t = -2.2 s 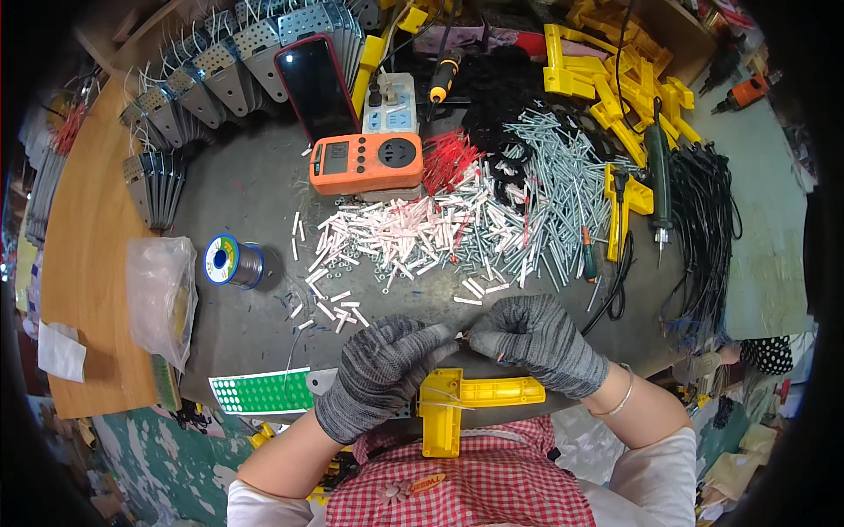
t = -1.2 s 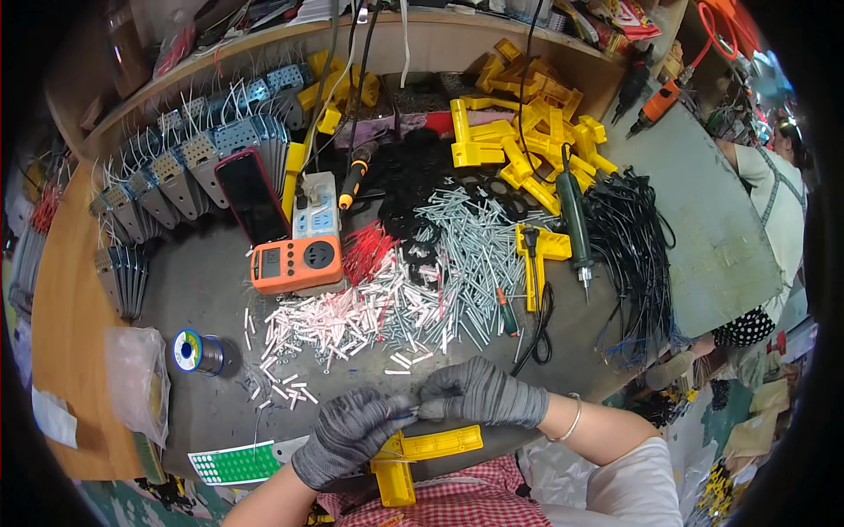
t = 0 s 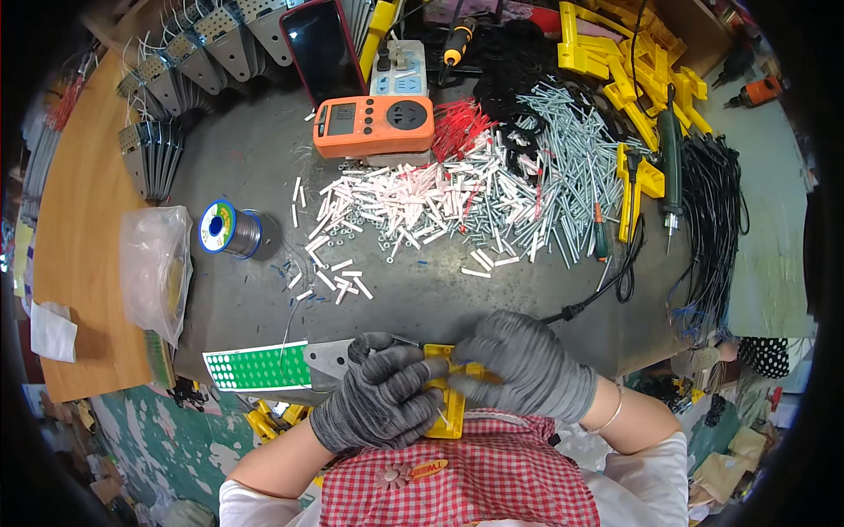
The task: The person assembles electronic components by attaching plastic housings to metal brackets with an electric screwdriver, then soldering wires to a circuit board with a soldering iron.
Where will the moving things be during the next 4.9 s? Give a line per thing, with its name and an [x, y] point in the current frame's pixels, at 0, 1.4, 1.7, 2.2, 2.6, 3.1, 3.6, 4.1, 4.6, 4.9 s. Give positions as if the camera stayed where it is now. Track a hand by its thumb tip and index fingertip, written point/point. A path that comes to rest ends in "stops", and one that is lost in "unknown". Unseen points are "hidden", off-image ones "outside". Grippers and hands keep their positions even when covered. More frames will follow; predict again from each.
left hand: [429, 417]/[434, 399] [458, 301]/[454, 287] [452, 306]/[462, 299] [429, 384]/[422, 362] [436, 367]/[423, 351] [445, 379]/[432, 358] [449, 360]/[446, 341] [449, 362]/[442, 350] [444, 354]/[436, 350] [449, 354]/[441, 342]
right hand: [465, 371]/[467, 351] [475, 291]/[477, 281] [476, 316]/[482, 301] [463, 368]/[470, 349] [466, 359]/[473, 342] [469, 348]/[470, 334] [472, 344]/[470, 325] [492, 345]/[487, 326] [485, 336]/[485, 319] [469, 350]/[472, 333]

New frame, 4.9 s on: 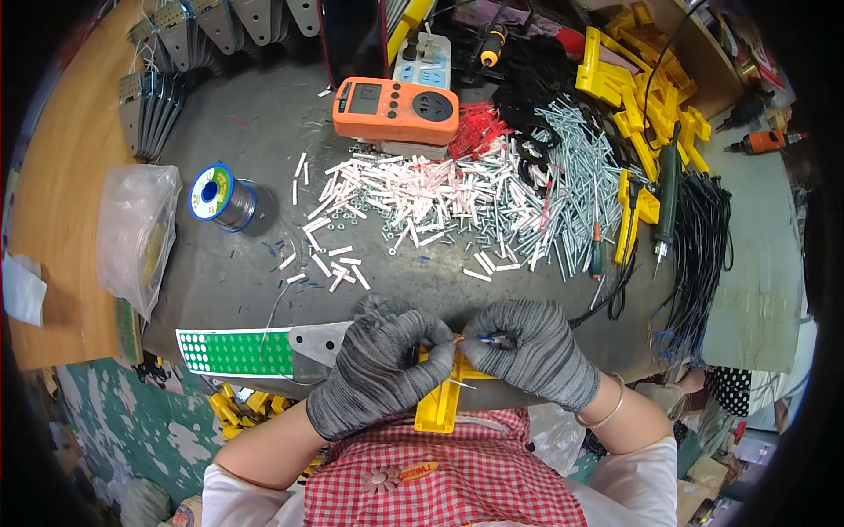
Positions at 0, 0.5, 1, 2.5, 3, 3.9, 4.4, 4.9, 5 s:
left hand: [447, 353]/[439, 341] [447, 357]/[445, 335] [441, 351]/[437, 335] [441, 390]/[449, 366] [422, 397]/[448, 380] [450, 389]/[449, 371] [449, 393]/[450, 371] [447, 402]/[454, 380] [447, 400]/[453, 378]
right hand: [468, 351]/[469, 335] [469, 355]/[470, 335] [471, 369]/[461, 335] [463, 331]/[466, 315] [487, 379]/[487, 356] [479, 383]/[485, 369] [480, 388]/[487, 373] [483, 406]/[485, 393] [477, 400]/[482, 389]

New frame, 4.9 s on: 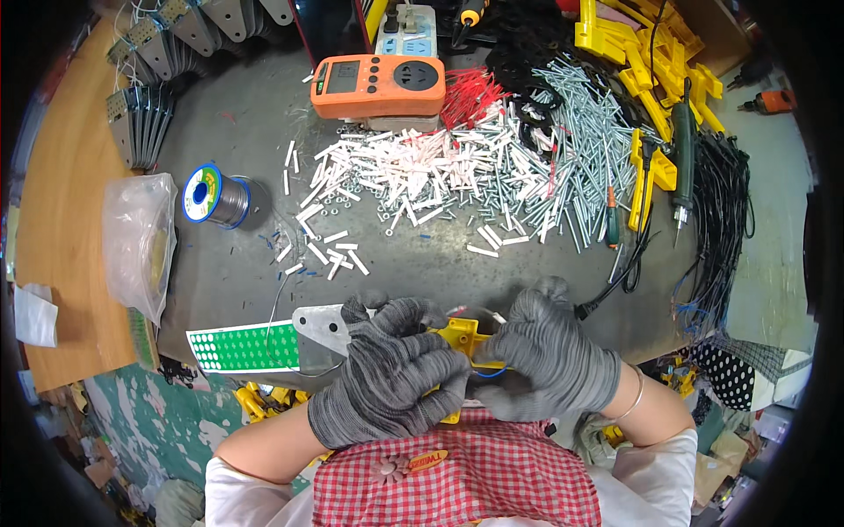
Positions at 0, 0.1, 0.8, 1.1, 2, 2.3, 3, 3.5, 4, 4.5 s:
black and orange soldering iron: [472, 11] [472, 11] [472, 11] [472, 11] [644, 81] [580, 164] [530, 185] [545, 185] [534, 241] [526, 243]
piece of solder wire: [318, 373] [318, 373] [318, 373] [322, 372] [335, 370] [436, 380] [468, 325] [448, 376] [463, 376] [461, 374]
left hand: [456, 390]/[461, 366] [455, 387]/[460, 364] [456, 375]/[459, 356] [445, 385]/[451, 359] [329, 386]/[326, 369] [415, 385]/[414, 369] [445, 352]/[449, 328] [425, 398]/[433, 388] [437, 401]/[450, 375] [433, 394]/[439, 380]
right hand: [493, 393]/[496, 379] [487, 387]/[492, 375] [480, 367]/[481, 362] [516, 349]/[516, 333] [599, 79]/[595, 44] [591, 121]/[578, 139] [523, 145]/[510, 159] [539, 141]/[529, 157] [523, 199]/[512, 207] [514, 199]/[504, 207]

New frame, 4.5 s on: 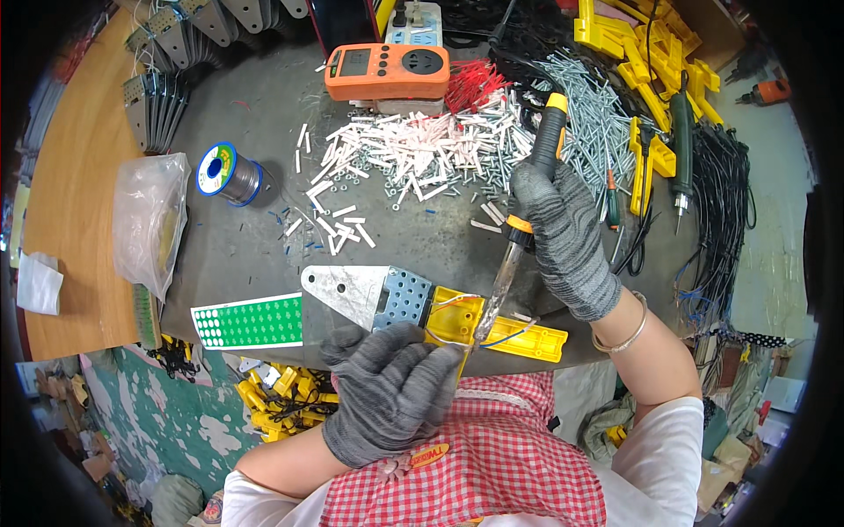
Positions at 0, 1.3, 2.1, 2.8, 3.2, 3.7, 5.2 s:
yellow housing half with metal bracket: [450, 321] [436, 333] [452, 329] [450, 332] [447, 324] stops
black and orange soldering iron: [527, 207] [498, 14] [479, 2] stops
left hand: [437, 369]/[443, 351] [408, 365]/[418, 295] [436, 317]/[439, 302] [442, 320]/[444, 300] [436, 356]/[440, 330] [434, 347]/[437, 329] [428, 374]/[445, 359]
right hand: [515, 170]/[507, 182] [507, 24]/outside [478, 317]/[481, 305] [510, 339]/[502, 319] [497, 341]/[489, 327] [487, 342]/[481, 326] [564, 230]/[565, 195]

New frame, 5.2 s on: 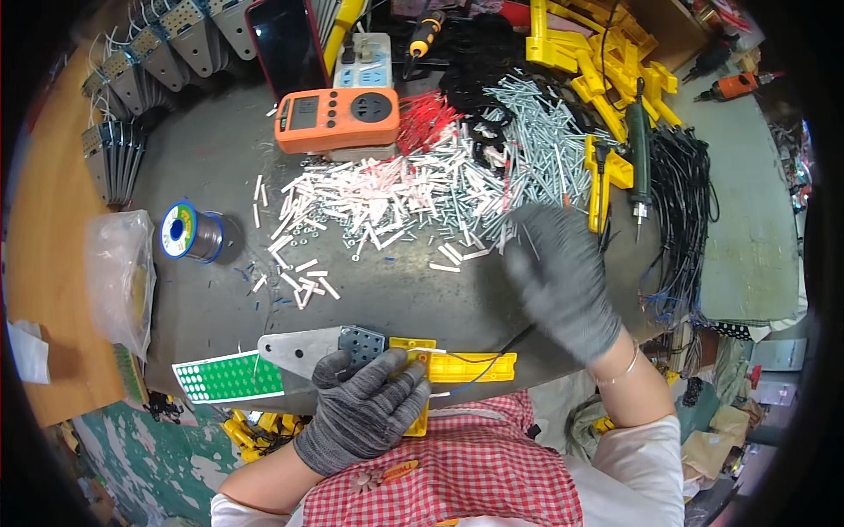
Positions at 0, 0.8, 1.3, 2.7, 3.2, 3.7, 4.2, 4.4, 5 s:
yellow housing cover: [605, 174] [605, 174] [605, 174] [605, 174] [605, 174] [605, 174] [591, 198] [567, 192] [590, 150]
black power cord: [521, 337] [521, 337] [521, 337] [601, 298] [599, 292] [582, 312] [578, 286] stops
left hand: [406, 408]/[419, 393] [415, 418]/[427, 393] [501, 517]/[490, 451] [445, 391]/[455, 350] [433, 361]/[432, 354] [413, 393]/[421, 378] [406, 409]/[419, 384] [406, 412]/[419, 387] [410, 415]/[419, 380]
right hand: [523, 263]/[522, 229] [486, 413]/[480, 386] [402, 426]/[395, 411] [521, 356]/[521, 339] [520, 345]/[516, 345] [452, 357]/[456, 342] [581, 237]/[612, 200] [579, 232]/[591, 202] [577, 191]/[603, 176]

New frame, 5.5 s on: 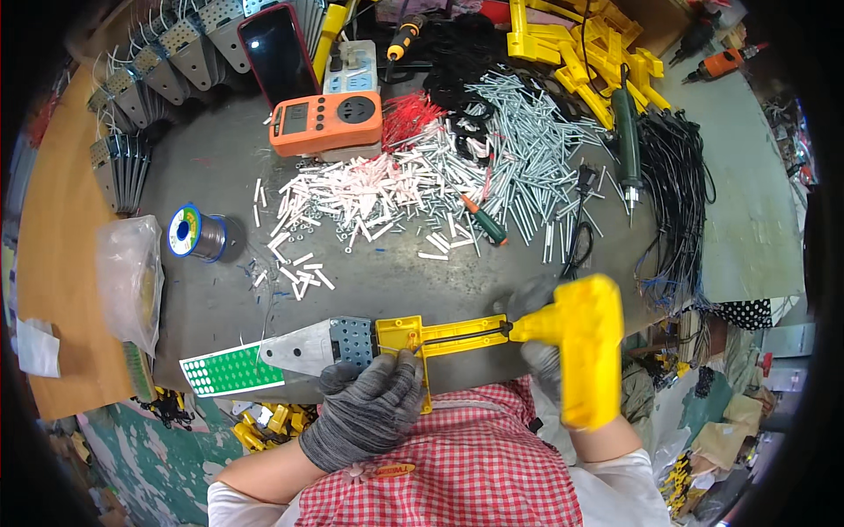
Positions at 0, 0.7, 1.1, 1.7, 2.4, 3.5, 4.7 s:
yellow housing half with metal bracket: [397, 340] [365, 350] [333, 343] [341, 350] [390, 371] [338, 332] [334, 336]
yellow housing cover: [580, 340] [405, 353] [407, 414] [397, 349] [421, 348] [464, 339] [456, 334]
left hand: [396, 407]/[409, 377] [397, 371]/[379, 315] [483, 366]/[489, 274] [467, 248]/[477, 236] [414, 338]/[437, 308] [434, 362]/[469, 344] [452, 343]/[428, 329]
right hand: [516, 338]/[530, 307] [439, 331]/[444, 300] [440, 332]/[434, 316] [510, 337]/[522, 342] [433, 380]/[434, 355] [465, 263]/[467, 256] [449, 242]/[456, 231]

